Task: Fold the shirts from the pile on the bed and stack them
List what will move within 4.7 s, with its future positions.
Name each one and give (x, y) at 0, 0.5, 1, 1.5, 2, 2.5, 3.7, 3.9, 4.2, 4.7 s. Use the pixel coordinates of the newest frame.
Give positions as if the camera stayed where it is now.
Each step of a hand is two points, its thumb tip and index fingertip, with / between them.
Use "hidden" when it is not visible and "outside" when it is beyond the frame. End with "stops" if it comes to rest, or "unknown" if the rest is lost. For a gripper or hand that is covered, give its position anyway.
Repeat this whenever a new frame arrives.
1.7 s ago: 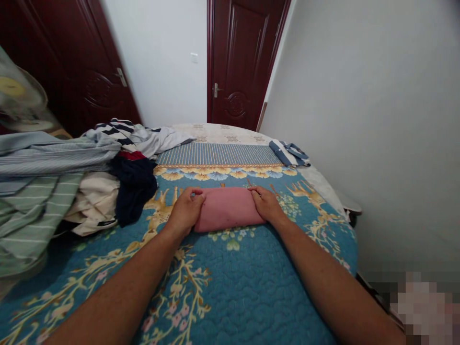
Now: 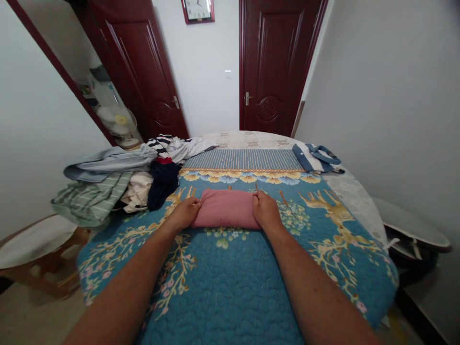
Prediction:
pink shirt: (227, 209) (226, 209) (230, 209) (229, 210) (228, 211) (222, 204) (220, 202) stops
left hand: (200, 204)/(201, 208) (223, 206)/(228, 192) (215, 206)/(215, 194) (205, 201)/(207, 188) (207, 204)/(209, 201) (193, 205)/(200, 203) (199, 192)/(199, 192) (199, 192)/(197, 197) (199, 192)/(198, 191) (198, 190)/(195, 194)
right hand: (256, 198)/(251, 197) (226, 205)/(227, 192) (245, 203)/(249, 193) (256, 198)/(257, 190) (253, 201)/(254, 204) (261, 205)/(255, 207) (250, 194)/(250, 189) (242, 200)/(244, 187) (241, 201)/(244, 183) (243, 200)/(241, 193)

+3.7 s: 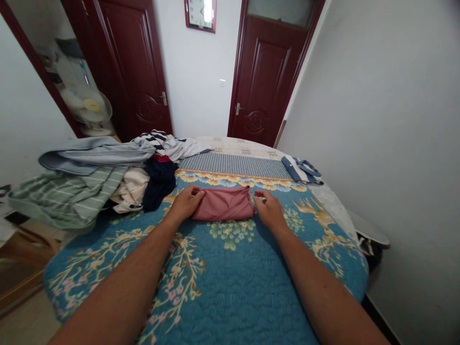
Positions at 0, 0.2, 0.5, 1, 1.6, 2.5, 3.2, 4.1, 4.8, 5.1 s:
left hand: (204, 192)/(202, 193) (205, 193)/(200, 198) (206, 192)/(202, 192) (205, 190)/(200, 194) (201, 192)/(201, 187) (219, 205)/(224, 198) (205, 190)/(207, 190) (221, 203)/(220, 192) (194, 190)/(192, 183) (182, 185)/(188, 185)
right hand: (256, 197)/(254, 192) (247, 202)/(247, 190) (245, 203)/(247, 186) (248, 203)/(244, 196) (248, 199)/(249, 202) (243, 193)/(245, 191) (242, 194)/(243, 192) (228, 204)/(230, 192) (231, 203)/(234, 191) (239, 196)/(242, 186)

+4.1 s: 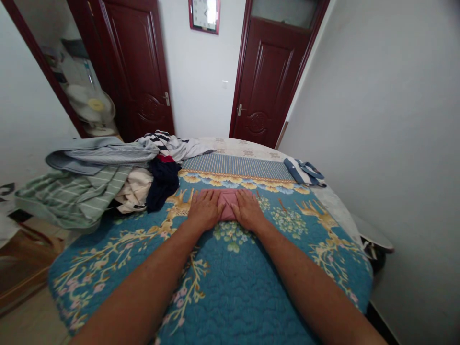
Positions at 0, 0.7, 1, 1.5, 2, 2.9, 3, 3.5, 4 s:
left hand: (225, 204)/(223, 193) (198, 191)/(195, 184) (185, 186)/(191, 186) (234, 210)/(232, 195) (228, 203)/(222, 192) (211, 197)/(209, 195) (210, 199)/(211, 194) (208, 197)/(211, 184) (212, 197)/(212, 182)
right hand: (232, 206)/(233, 193) (234, 205)/(237, 192) (243, 198)/(245, 187) (235, 204)/(236, 193) (246, 197)/(249, 188) unknown

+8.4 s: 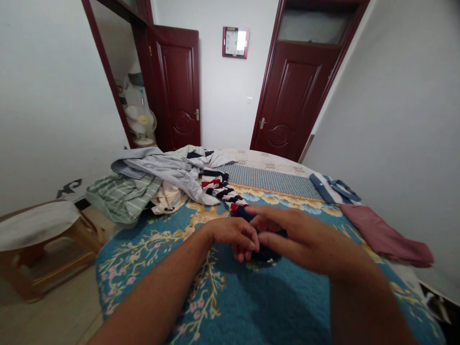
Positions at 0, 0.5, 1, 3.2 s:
navy shirt with red and white stripes: (243, 213) (248, 225) (257, 208) (252, 212)
left hand: (258, 251)/(256, 254) (211, 190)/(207, 186) (220, 192)/(221, 192) (247, 221)/(248, 214)
right hand: (267, 259)/(253, 237) (252, 210)/(250, 212) (276, 201)/(277, 200) (271, 208)/(273, 194)

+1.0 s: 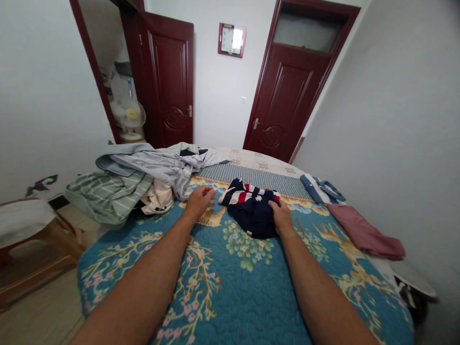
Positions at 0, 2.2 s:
left hand: (215, 192)/(215, 192) (241, 221)/(242, 214)

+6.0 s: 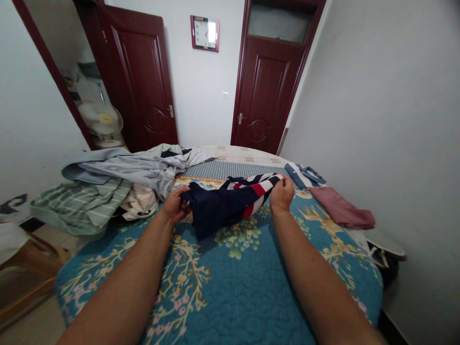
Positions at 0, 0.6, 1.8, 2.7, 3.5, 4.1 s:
navy shirt with red and white stripes: (226, 203) (232, 208) (222, 215) (224, 221) (218, 212) (217, 203)
left hand: (191, 189)/(187, 192) (183, 181)/(177, 178) (185, 204)/(191, 205) (215, 201)/(212, 206) (206, 187)/(207, 184) (185, 176)/(185, 172)
right hand: (280, 179)/(276, 175) (280, 184)/(277, 186) (243, 216)/(243, 221) (237, 205)/(234, 206) (229, 214)/(229, 213) (269, 201)/(270, 198)

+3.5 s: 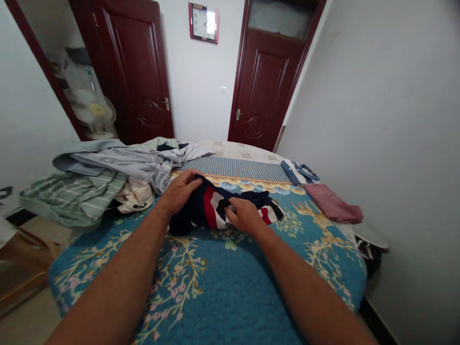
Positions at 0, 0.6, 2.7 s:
navy shirt with red and white stripes: (214, 206) (213, 197) (224, 206)
left hand: (203, 181)/(203, 178) (181, 169)/(181, 166) (192, 200)/(193, 200)
right hand: (225, 208)/(225, 208) (264, 196)/(265, 193) (274, 196)/(270, 194)

